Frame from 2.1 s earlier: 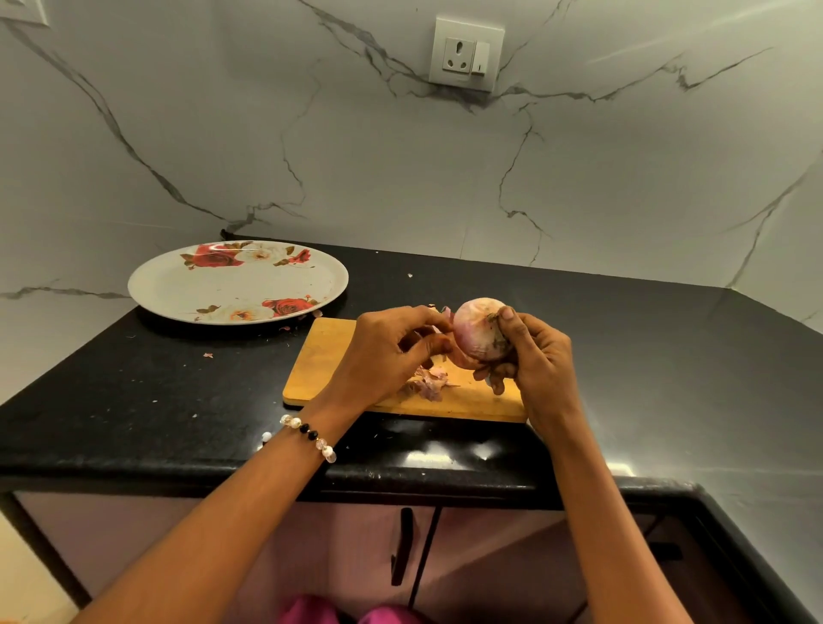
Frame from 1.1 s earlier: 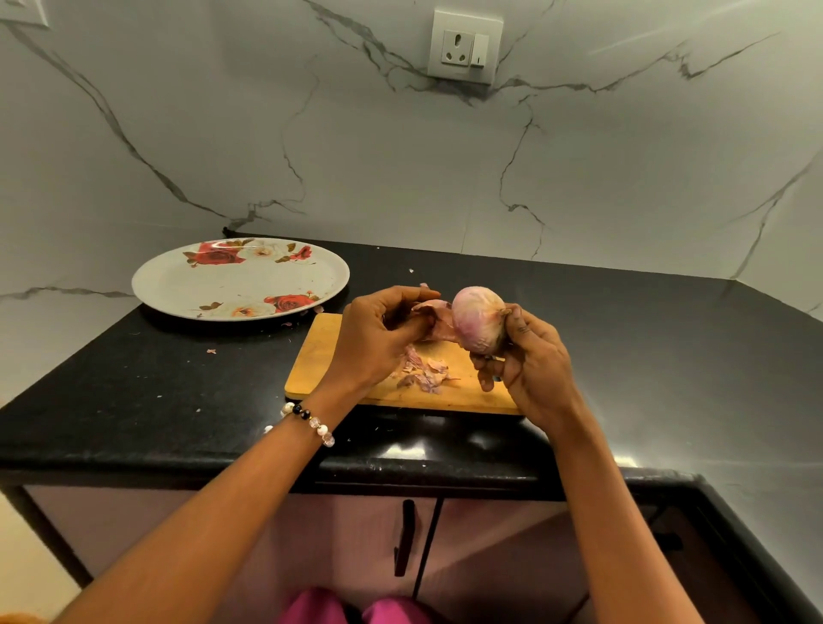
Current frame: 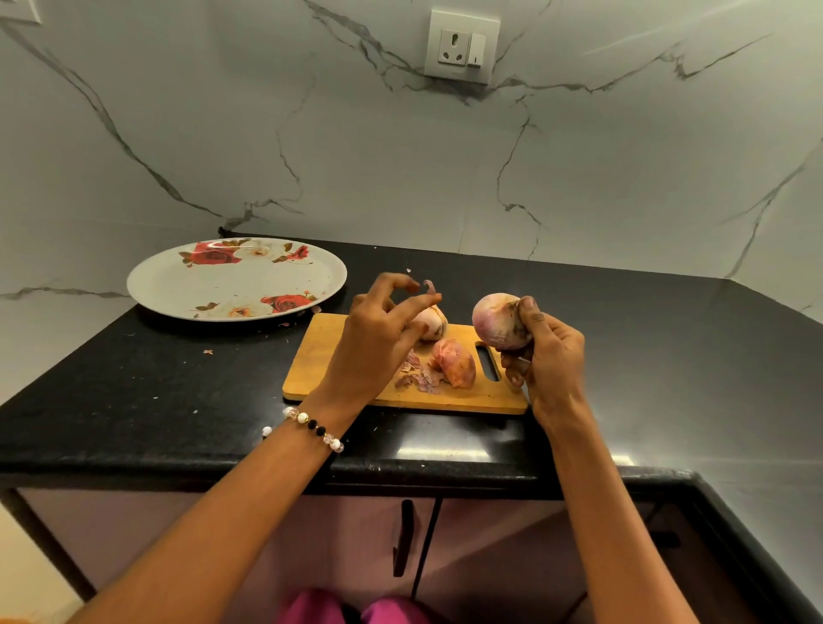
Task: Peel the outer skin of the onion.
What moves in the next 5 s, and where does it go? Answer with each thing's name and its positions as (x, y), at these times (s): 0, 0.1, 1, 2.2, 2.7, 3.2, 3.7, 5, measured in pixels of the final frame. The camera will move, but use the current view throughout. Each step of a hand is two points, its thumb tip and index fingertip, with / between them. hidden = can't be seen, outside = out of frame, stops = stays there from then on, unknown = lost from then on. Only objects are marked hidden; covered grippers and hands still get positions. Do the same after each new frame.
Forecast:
large red onion: (499, 320) (498, 320) (474, 292) (455, 268) (448, 267) (445, 267) (443, 266) (441, 260)
yellow cutting board: (406, 364) (406, 364) (413, 334) (420, 322) stops
left hand: (421, 322)/(428, 291) (421, 324)/(429, 290) (441, 293)/(434, 289) (450, 268)/(443, 249) (440, 272)/(437, 256) (432, 270)/(426, 258) (422, 264)/(419, 258) (413, 256)/(410, 250)
right hand: (526, 299)/(505, 326) (525, 298)/(505, 325) (489, 283)/(486, 275) (475, 256)/(462, 257) (459, 255)/(455, 255) (453, 254)/(454, 250) (458, 254)/(453, 254) (453, 249)/(454, 246)

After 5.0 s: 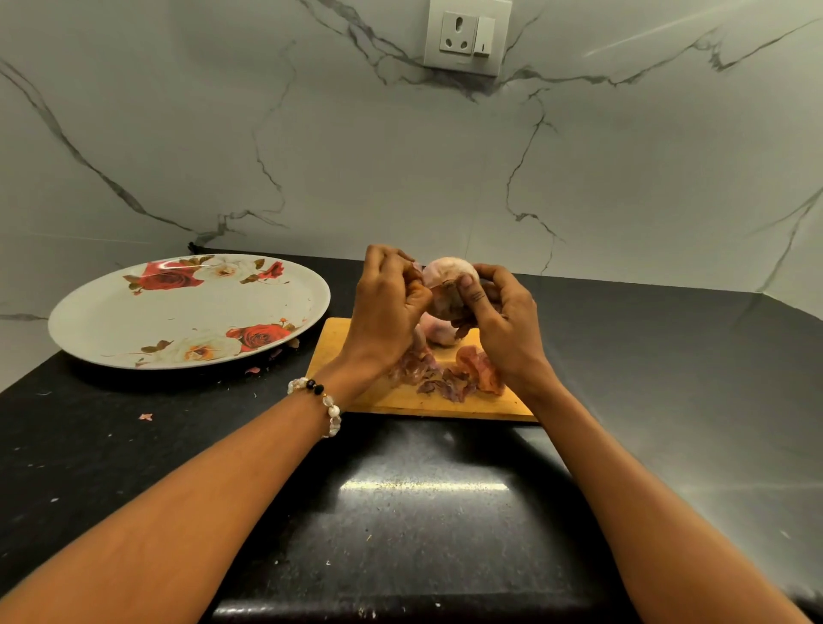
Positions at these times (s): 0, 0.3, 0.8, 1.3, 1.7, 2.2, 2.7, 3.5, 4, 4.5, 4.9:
large red onion: (449, 287) (454, 284) (470, 276) (450, 290) (451, 291) (449, 293) (452, 295) (448, 294) (449, 301) (442, 306) (454, 294)
left hand: (414, 282)/(411, 274) (429, 276)/(418, 266) (420, 294)/(425, 267) (436, 286)/(434, 271) (439, 289)/(431, 283) (435, 293)/(430, 287) (441, 298)/(436, 295) (401, 245)/(396, 244) (442, 297)/(446, 266) (420, 262)/(417, 254) (395, 256)/(391, 257)
right hand: (465, 274)/(464, 268) (475, 272)/(469, 268) (501, 264)/(474, 275) (470, 273)/(455, 275) (467, 275)/(461, 273) (470, 278)/(458, 277) (469, 279)/(461, 277) (474, 277)/(461, 280) (463, 276)/(455, 280) (464, 281)/(452, 286) (478, 276)/(465, 283)

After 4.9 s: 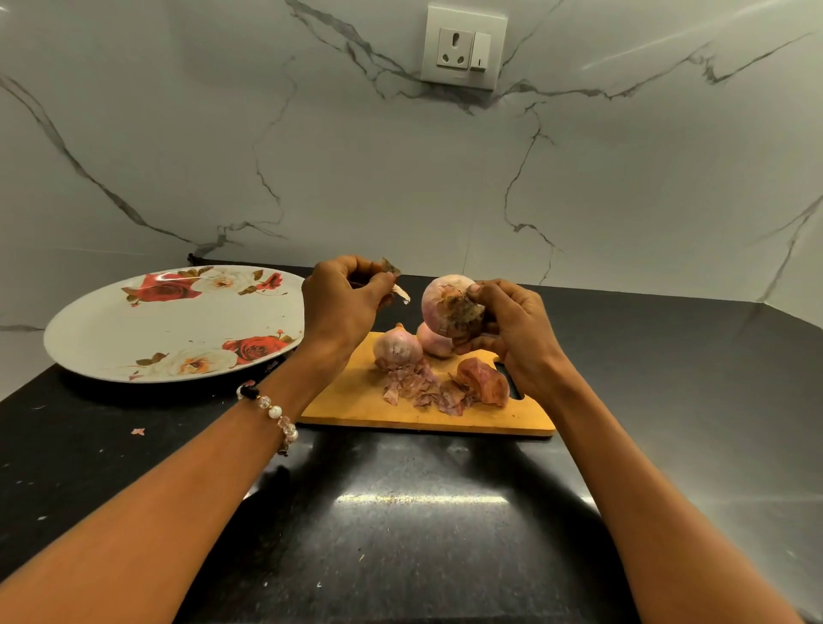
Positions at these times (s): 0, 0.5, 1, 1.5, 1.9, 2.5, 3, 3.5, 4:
large red onion: (451, 306) (450, 309) (444, 311) (449, 305) (453, 302) (461, 296) (446, 309) (440, 323) (437, 321)
left hand: (391, 268)/(388, 270) (436, 302)/(429, 269) (424, 304)/(420, 265) (410, 275)/(404, 254) (406, 277)/(397, 275) (410, 285)/(413, 264) (432, 298)/(429, 264) (421, 311)/(425, 279) (403, 293)/(414, 264)
right hand: (475, 288)/(462, 294) (468, 289)/(458, 295) (461, 291)/(457, 289) (470, 288)/(462, 287) (479, 286)/(465, 286) (487, 281)/(472, 293) (464, 291)/(454, 290) (452, 303)/(448, 295) (456, 299)/(447, 294)

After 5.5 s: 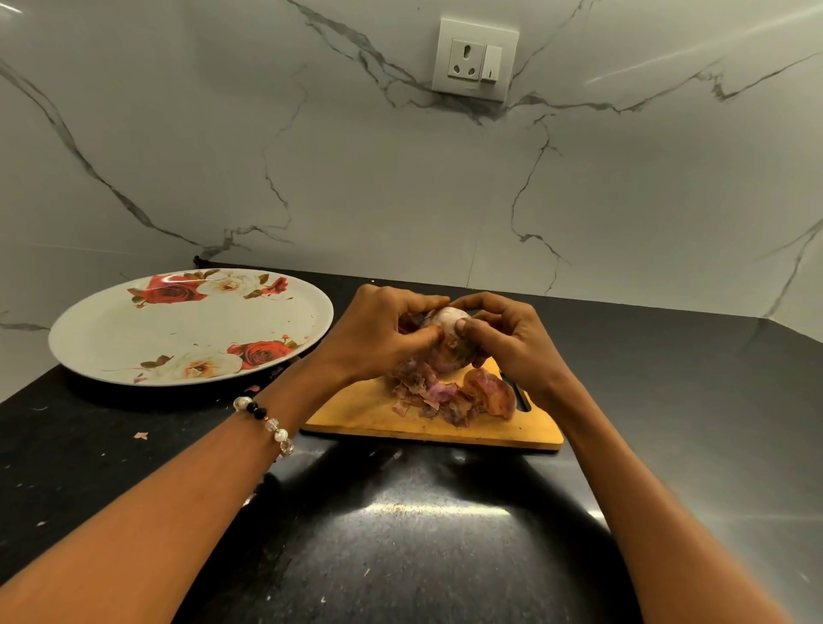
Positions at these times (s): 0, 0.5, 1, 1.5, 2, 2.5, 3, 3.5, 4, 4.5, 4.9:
large red onion: (449, 337) (445, 319) (450, 328) (450, 321) (466, 314) (459, 320) (473, 302) (459, 328) (450, 331) stops
left hand: (444, 326)/(444, 288) (430, 307)/(428, 267) (428, 323)/(433, 289) (405, 287)/(412, 269) (373, 278)/(378, 270) (426, 320)/(428, 295) (394, 291)/(394, 292) (449, 327)/(443, 284) (440, 329)/(443, 288) (422, 293)/(423, 262) (434, 315)/(431, 298)
right hand: (459, 317)/(450, 309) (444, 332)/(447, 287) (444, 334)/(446, 296) (456, 328)/(451, 290) (483, 321)/(463, 282) (475, 325)/(457, 287) (490, 316)/(473, 274) (456, 333)/(454, 291) (443, 340)/(452, 297) (446, 337)/(456, 296) (444, 333)/(460, 293)

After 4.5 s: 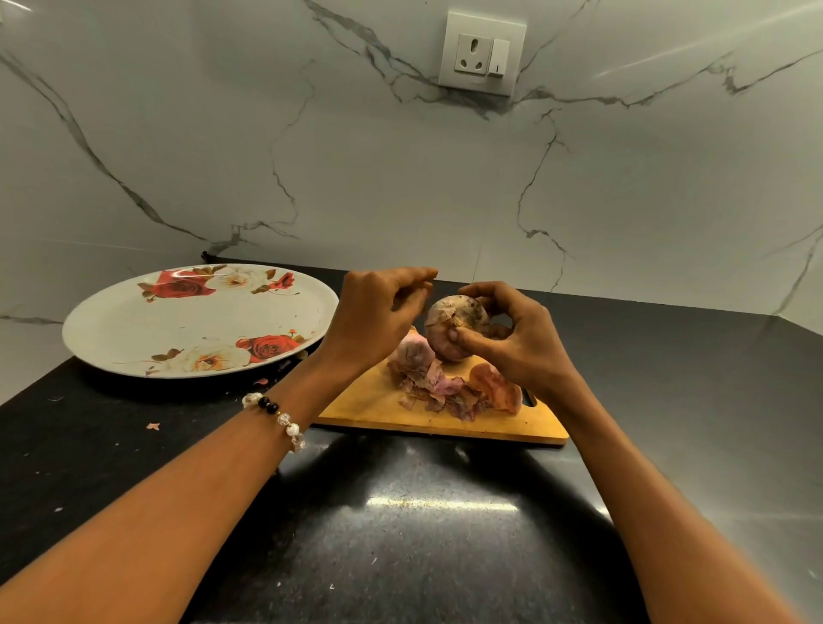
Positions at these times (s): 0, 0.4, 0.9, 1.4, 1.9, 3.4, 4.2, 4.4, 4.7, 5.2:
large red onion: (455, 325) (459, 321) (456, 322) (461, 307) (461, 320) (467, 323) (471, 315) (478, 315) (473, 322) (469, 334)
left hand: (429, 288)/(430, 257) (441, 310)/(437, 292) (428, 295)/(422, 294) (395, 272)/(390, 273) (430, 290)/(427, 274) (428, 301)/(433, 282) (417, 292)/(417, 267) (404, 287)/(402, 268) (433, 303)/(435, 279) (449, 331)/(452, 299)
right hand: (452, 332)/(462, 291) (450, 328)/(466, 288) (448, 330)/(463, 289) (466, 314)/(473, 278) (459, 329)/(463, 284) (463, 337)/(473, 269) (469, 331)/(481, 259) (483, 329)/(486, 258) (471, 339)/(477, 267) (455, 355)/(458, 274)

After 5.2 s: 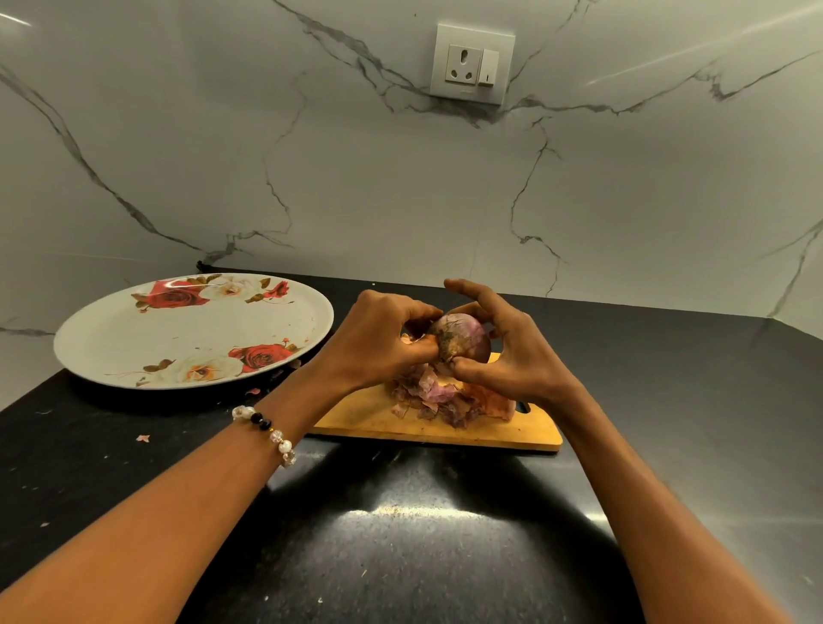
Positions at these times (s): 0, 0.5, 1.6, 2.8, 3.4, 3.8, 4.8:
left hand: (441, 338)/(443, 306) (426, 329)/(435, 300) (405, 297)/(392, 297) (434, 333)/(441, 302) (415, 301)/(417, 284) (415, 302)/(413, 288) (432, 304)/(427, 282)
right hand: (446, 363)/(449, 281) (444, 361)/(450, 279) (452, 355)/(457, 272) (457, 352)/(474, 259) (468, 348)/(498, 246) (470, 357)/(492, 258) (471, 337)/(497, 263)

